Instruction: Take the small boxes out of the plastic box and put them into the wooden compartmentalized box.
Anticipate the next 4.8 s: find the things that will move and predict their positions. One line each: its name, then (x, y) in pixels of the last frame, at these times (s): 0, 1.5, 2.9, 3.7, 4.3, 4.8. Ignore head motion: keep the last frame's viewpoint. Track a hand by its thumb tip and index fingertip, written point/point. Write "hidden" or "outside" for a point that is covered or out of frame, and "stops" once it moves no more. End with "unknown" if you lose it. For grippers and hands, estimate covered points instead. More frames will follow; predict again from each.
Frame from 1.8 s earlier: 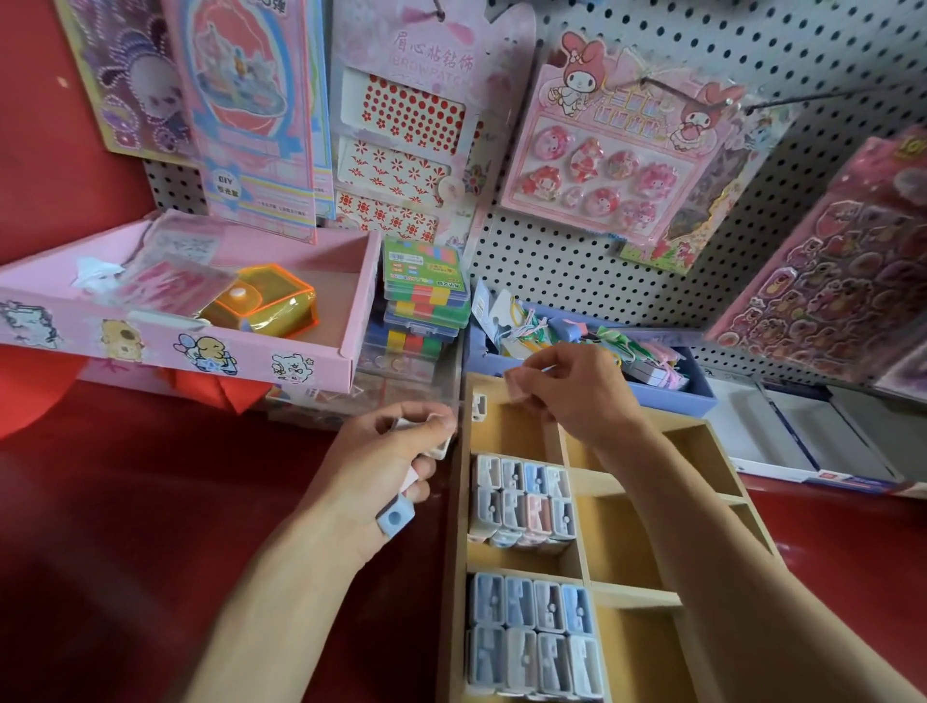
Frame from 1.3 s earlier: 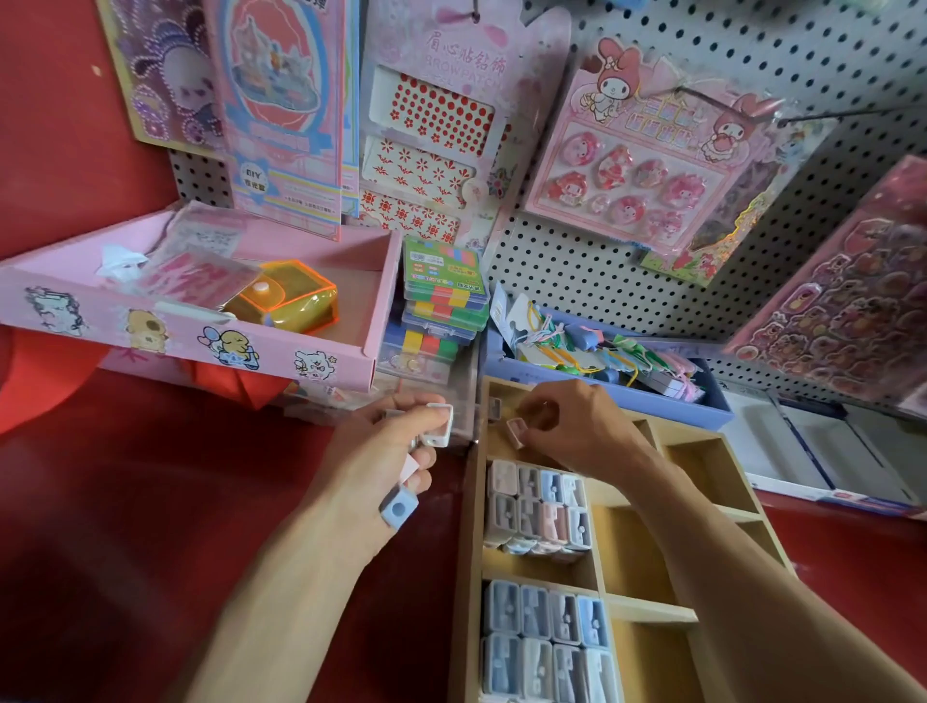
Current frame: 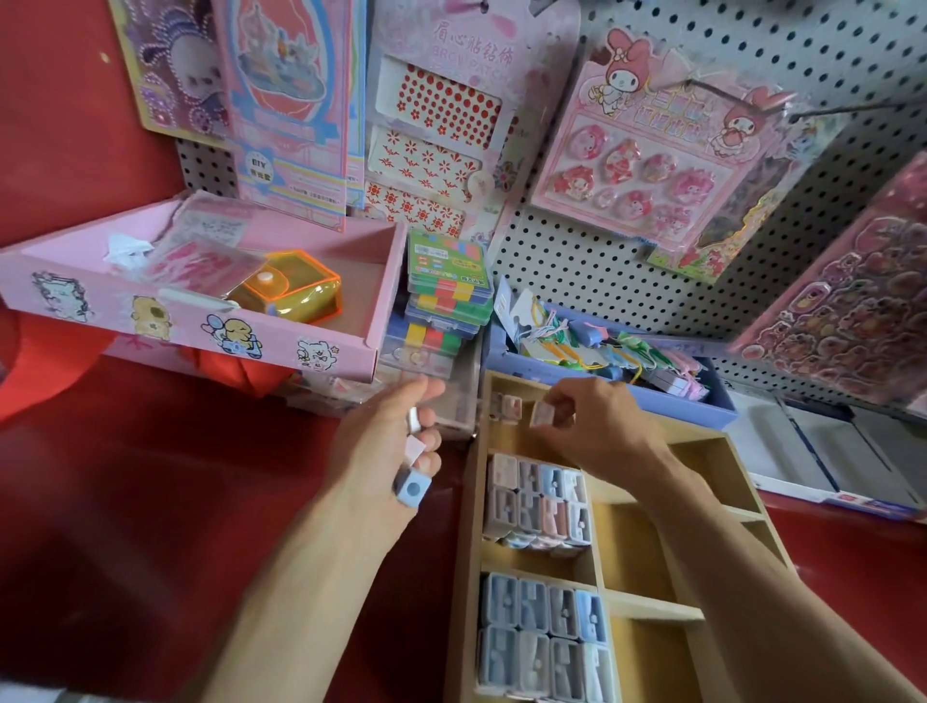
blue pencil sharpener: (413, 488) (516, 458) (512, 398) (500, 399) stops
pale pink pencil sharpener: (414, 449) (444, 470) (361, 452) (209, 457) (323, 451) (415, 447)
grey pencil sharpener: hidden hidden hidden (290, 455) (411, 412) (517, 401)
left hand: (429, 381)/(447, 390) (446, 390)/(458, 405) (391, 439)/(387, 451) (249, 462)/(222, 464) (344, 429)/(333, 457) (422, 433)/(419, 426)
right hand: (542, 419)/(543, 415) (512, 462)/(510, 455) (506, 403)/(496, 399) (294, 473)/(299, 438) (407, 428)/(405, 411) (520, 407)/(517, 403)

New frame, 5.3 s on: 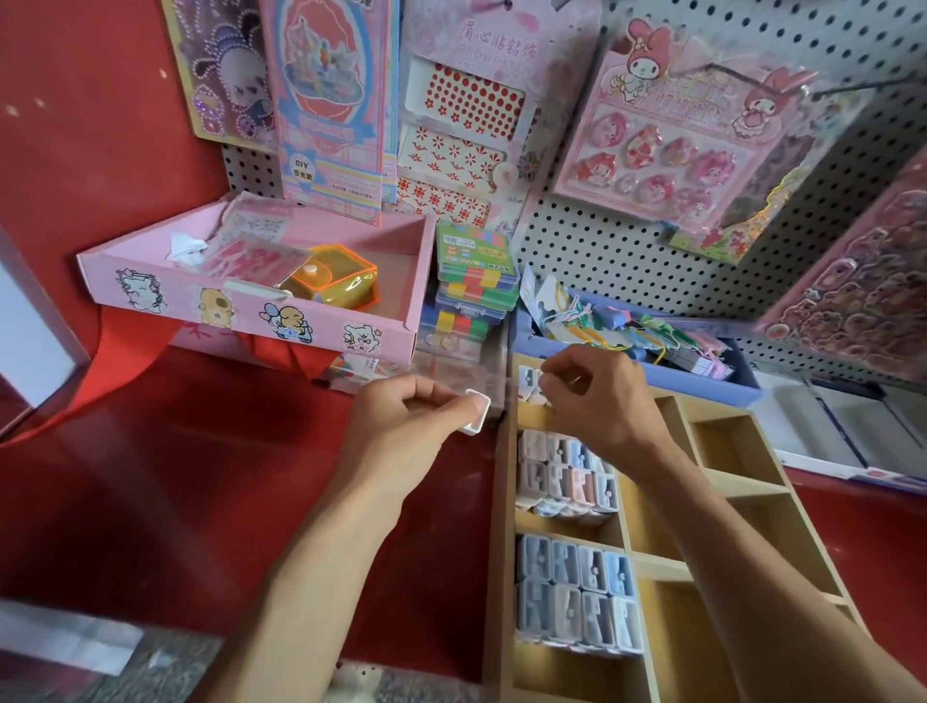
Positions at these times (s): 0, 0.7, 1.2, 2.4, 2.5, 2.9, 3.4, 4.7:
pale pink pencil sharpener: (475, 412) (589, 392) (561, 386) hidden hidden hidden hidden hidden
pinkish white pencil sharpener: hidden (466, 433) (456, 417) hidden hidden (556, 375) (544, 369) hidden
left hand: (482, 395)/(465, 409) (480, 419)/(496, 381) (455, 424)/(486, 386) (547, 398)/(557, 414) (539, 396)/(556, 415) (478, 383)/(491, 393) (467, 380)/(478, 385) outside
right hand: (548, 379)/(543, 372) (587, 400)/(589, 404) (564, 387)/(563, 382) (533, 424)/(539, 390) (527, 423)/(534, 398) (541, 368)/(542, 366) (527, 373)/(529, 363) unknown

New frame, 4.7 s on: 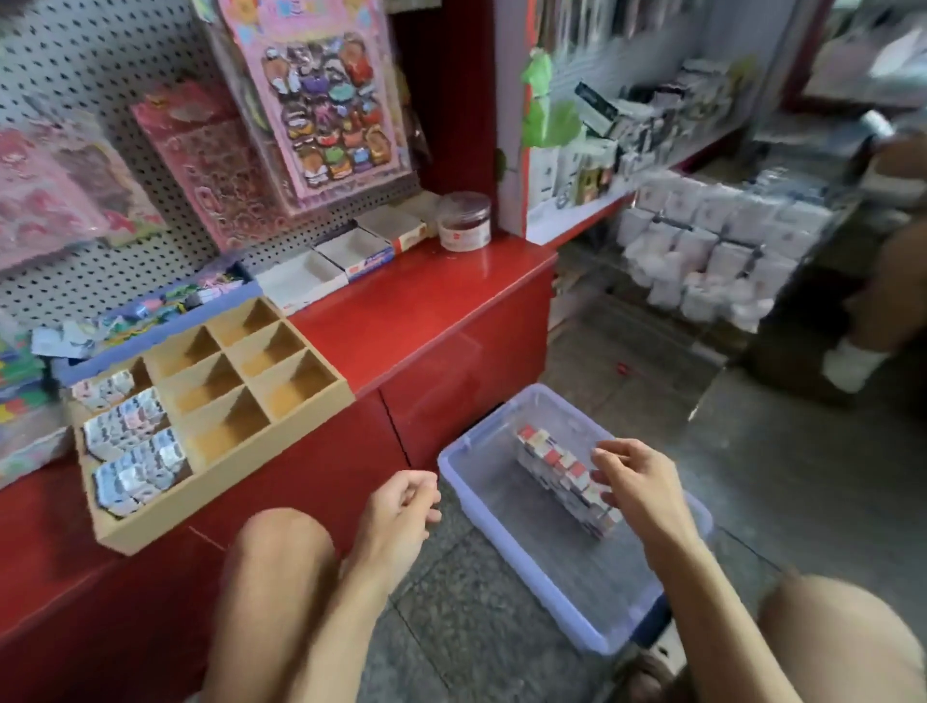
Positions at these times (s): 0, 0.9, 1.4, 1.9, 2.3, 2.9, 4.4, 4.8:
bunch of small boxed erasers: (598, 507) (605, 499) (605, 498) (611, 501) (582, 459) (443, 394) (316, 314) (299, 324)
left hand: (428, 482)/(441, 485) (523, 491)/(518, 497) (520, 493)/(515, 495) (520, 490)/(515, 492) (516, 466)/(515, 466) (416, 394)/(427, 388) (285, 325)/(279, 312) (296, 342)/(304, 310)
right hand: (593, 456)/(588, 467) (603, 490)/(624, 519) (592, 474)/(602, 507) (599, 491)/(608, 496) (576, 450)/(577, 453) (434, 391)/(427, 388) (301, 307)/(311, 310) (282, 318)/(274, 318)

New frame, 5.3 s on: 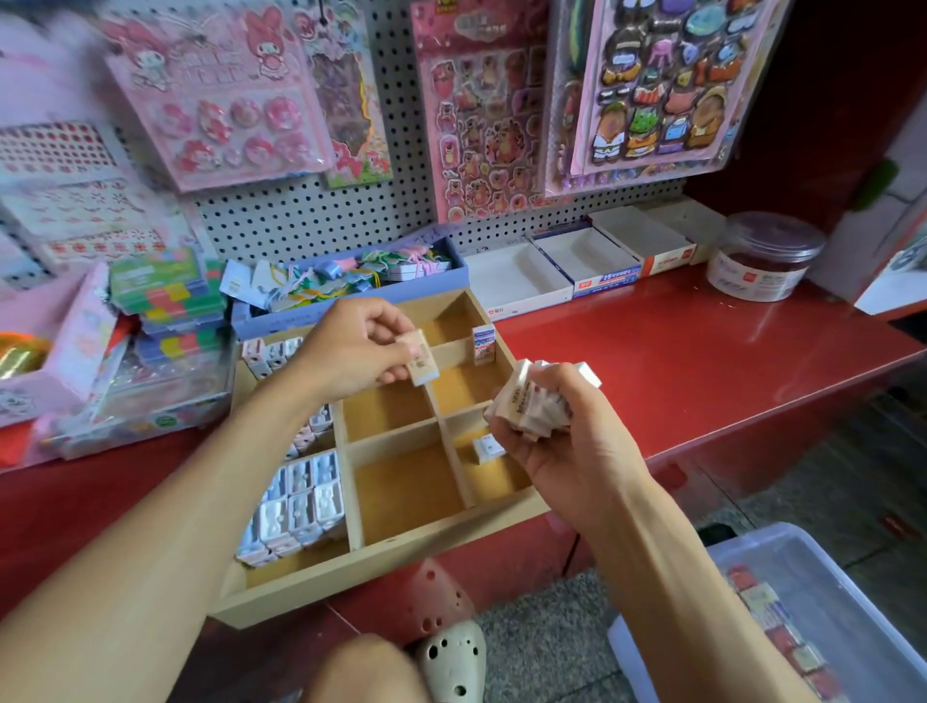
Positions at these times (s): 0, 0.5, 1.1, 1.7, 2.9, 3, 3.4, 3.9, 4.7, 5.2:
bunch of small boxed erasers: (543, 399) (548, 399) (570, 414) (662, 436) (647, 445) (643, 444) (620, 426) (564, 396) (535, 404) (518, 417)
white boxed eraser: (488, 448) (488, 448) (488, 448) (488, 448) (523, 403) (524, 405) hidden hidden hidden hidden
beige boxed eraser: (513, 396) (523, 393) (540, 407) (631, 422) (617, 433) (613, 432) (579, 405) (451, 357) (402, 367) (402, 368)
red and white boxed eraser: hidden hidden hidden hidden hidden hidden hidden (522, 384) (495, 397) (476, 408)
blue and white boxed eraser: hidden hidden hidden hidden hidden hidden hidden (562, 368) (531, 377) (509, 390)
left hand: (412, 352)/(409, 340) (414, 366)/(409, 348) (505, 415)/(513, 403) (527, 398)/(522, 390) (534, 413)/(535, 399) (534, 412)/(535, 399) (576, 408)/(582, 399) (445, 354)/(446, 347) (408, 373)/(397, 355) (440, 355)/(439, 359)
right hand: (516, 371)/(517, 379) (533, 381)/(518, 376) (548, 393)/(541, 390) (635, 416)/(667, 428) (623, 429)/(636, 427) (620, 428)/(634, 430) (581, 409)/(598, 423) (538, 375)/(546, 372) (512, 387)/(510, 375) (493, 398)/(486, 386)

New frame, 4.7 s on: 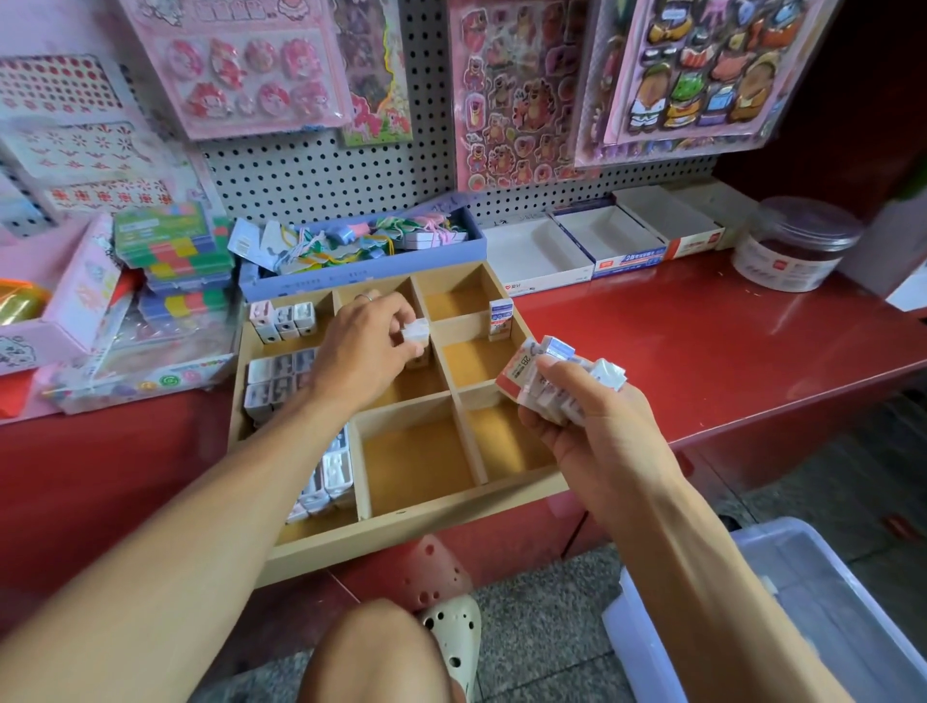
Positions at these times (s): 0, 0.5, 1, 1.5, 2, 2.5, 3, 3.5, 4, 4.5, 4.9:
bunch of small boxed erasers: (559, 381) (540, 393) (552, 419) (573, 418) (591, 399) (636, 383) (633, 387) (614, 380) (567, 380) (560, 388) (570, 395)
red and white boxed eraser: (517, 371) (496, 382) (444, 401) (438, 407) (442, 414) stops
blue and white boxed eraser: (556, 352) (532, 365) (526, 404) (533, 408) (523, 398) (505, 325) stops
beige boxed eraser: hidden hidden hidden hidden hidden (601, 372) (592, 372) (541, 361) (421, 340) (419, 353) (423, 351)
left hand: (422, 344)/(411, 325) (459, 326)/(457, 330) (450, 411)/(450, 386) (448, 422)/(439, 395) (524, 375)/(538, 368) (505, 316)/(504, 309) (504, 315)/(507, 307) (540, 385)/(562, 321) (426, 355)/(412, 339) (426, 329)/(408, 301) (556, 399)/(564, 368)
right hand: (535, 362)/(534, 349) (515, 373)/(507, 360) (514, 409)/(512, 394) (536, 409)/(536, 394) (532, 399)/(539, 387) (602, 361)/(598, 359) (596, 367)/(597, 366) (569, 344)/(567, 357) (567, 370)/(554, 360) (564, 367)/(532, 369) (588, 368)/(539, 373)

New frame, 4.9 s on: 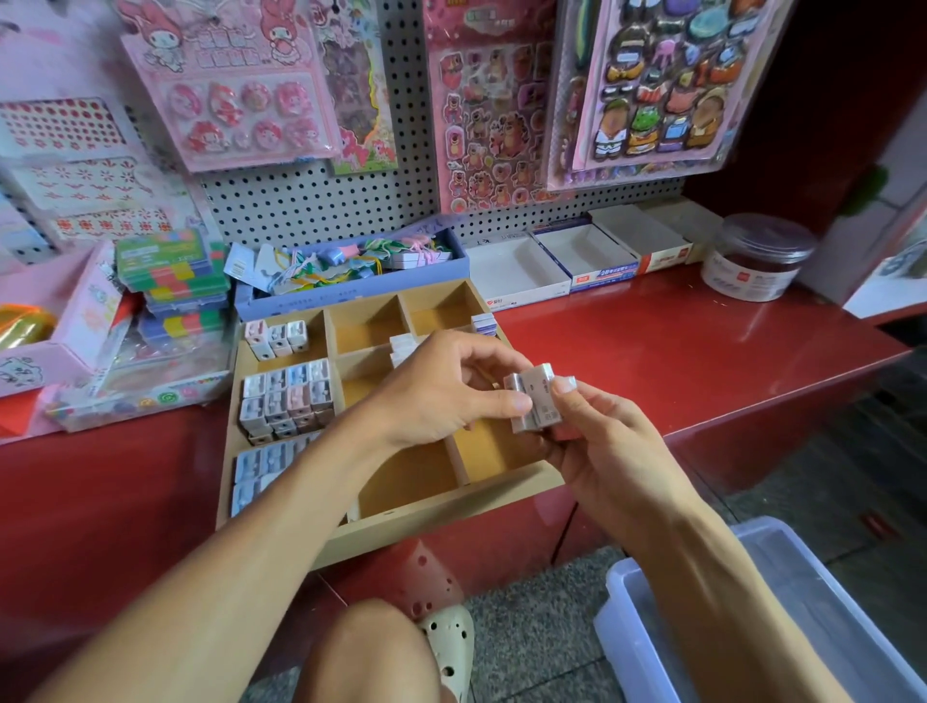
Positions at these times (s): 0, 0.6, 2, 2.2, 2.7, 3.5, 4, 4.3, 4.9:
red boxed eraser: (565, 410) (594, 389) (585, 418) (557, 414) (419, 422) (426, 419) (429, 426) (429, 426) hidden
left hand: (528, 403)/(535, 374) (518, 375)/(523, 370) (544, 387)/(538, 375) (547, 423)/(549, 389) (420, 422)/(427, 409) (449, 412)/(441, 391) (736, 620)/(729, 613) (750, 678)/(768, 687) (716, 662)/(692, 644)
right hand: (555, 374)/(512, 380) (580, 368)/(552, 375) (587, 422)/(591, 420) (562, 425)/(558, 420) (642, 453)/(630, 453) (746, 503)/(740, 487) outside outside outside

